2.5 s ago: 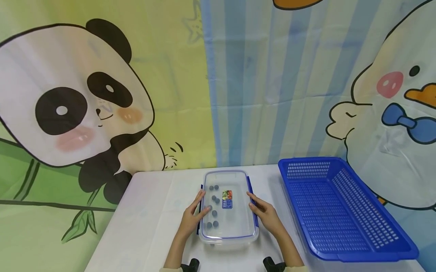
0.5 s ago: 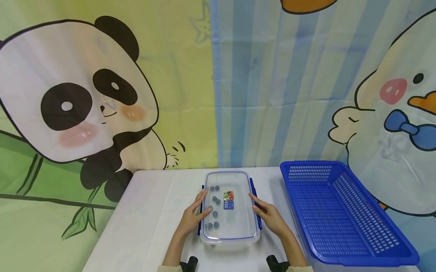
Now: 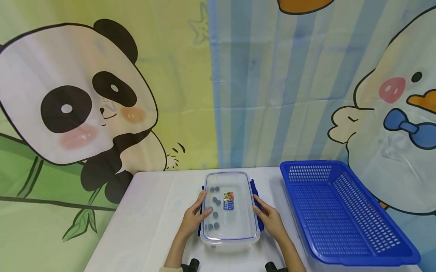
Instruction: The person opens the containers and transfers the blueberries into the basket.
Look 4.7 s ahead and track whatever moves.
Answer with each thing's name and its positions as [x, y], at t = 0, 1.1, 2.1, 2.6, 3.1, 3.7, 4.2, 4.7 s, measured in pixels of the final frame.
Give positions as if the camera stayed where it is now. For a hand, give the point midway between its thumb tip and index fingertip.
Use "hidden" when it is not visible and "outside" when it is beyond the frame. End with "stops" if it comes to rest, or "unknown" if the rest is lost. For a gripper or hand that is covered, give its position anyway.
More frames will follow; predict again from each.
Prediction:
clear plastic lid with label: [229, 206] [229, 206] [229, 206] [229, 204] [229, 203] [224, 197] [166, 202] [157, 221]
left hand: [207, 202] [205, 202] [206, 201] [206, 200] [204, 198] [198, 193] [143, 197] [134, 214]
right hand: [253, 202] [251, 201] [248, 202] [248, 201] [249, 200] [245, 194] [188, 199] [175, 219]

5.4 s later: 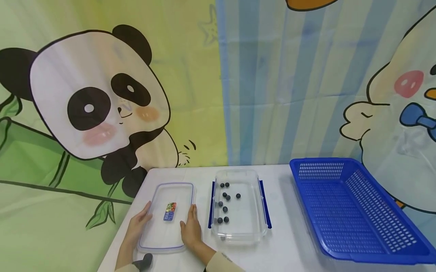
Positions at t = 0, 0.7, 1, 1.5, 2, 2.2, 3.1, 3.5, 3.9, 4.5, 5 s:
left hand: [148, 209] [150, 212] [148, 211] [171, 194] [212, 194] [215, 198] stops
right hand: [185, 214] [185, 216] [184, 217] [206, 196] [259, 196] [259, 198] [254, 193] [223, 202] [224, 212] [226, 216] [226, 219]

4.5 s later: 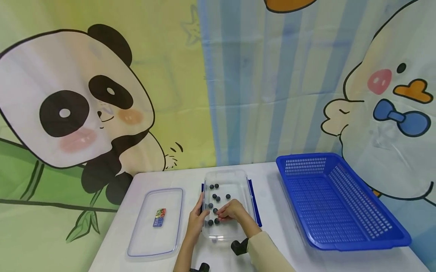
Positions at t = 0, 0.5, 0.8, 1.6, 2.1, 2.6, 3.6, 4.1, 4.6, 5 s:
blueberry: [217, 221] [217, 221] [216, 221] [215, 213] [253, 178] [309, 202] stops
right hand: [216, 217] [216, 220] [214, 221] [213, 213] [254, 178] [303, 183] [300, 180] [266, 174] [213, 204] [210, 215]

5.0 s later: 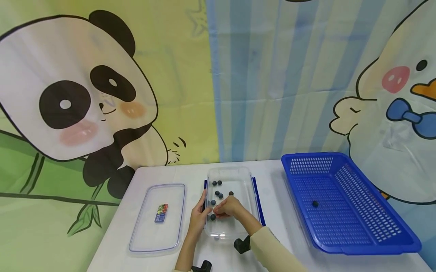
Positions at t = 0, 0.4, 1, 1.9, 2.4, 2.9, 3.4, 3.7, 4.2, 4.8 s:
blueberry: [213, 218] [213, 218] [213, 222] [213, 222] [213, 222] [213, 221] [213, 221] [217, 204] [295, 175] [324, 192]
right hand: [213, 213] [214, 216] [211, 221] [221, 207] [214, 217] [210, 221] [210, 220] [215, 204] [290, 171] [315, 188]

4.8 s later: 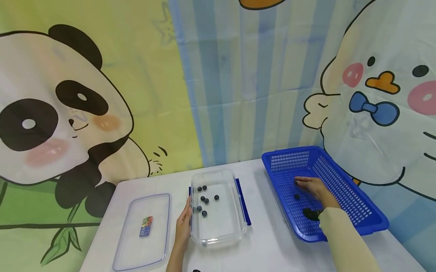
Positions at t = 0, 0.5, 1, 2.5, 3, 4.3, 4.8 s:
blueberry: [296, 182] [297, 189] [274, 180] stops
blueberry: [204, 244] [204, 244] [204, 244] [204, 244] [204, 244] [225, 202] [278, 175]
right hand: [296, 182] [297, 188] [298, 179] [202, 235] [203, 240] [223, 200] [279, 177]

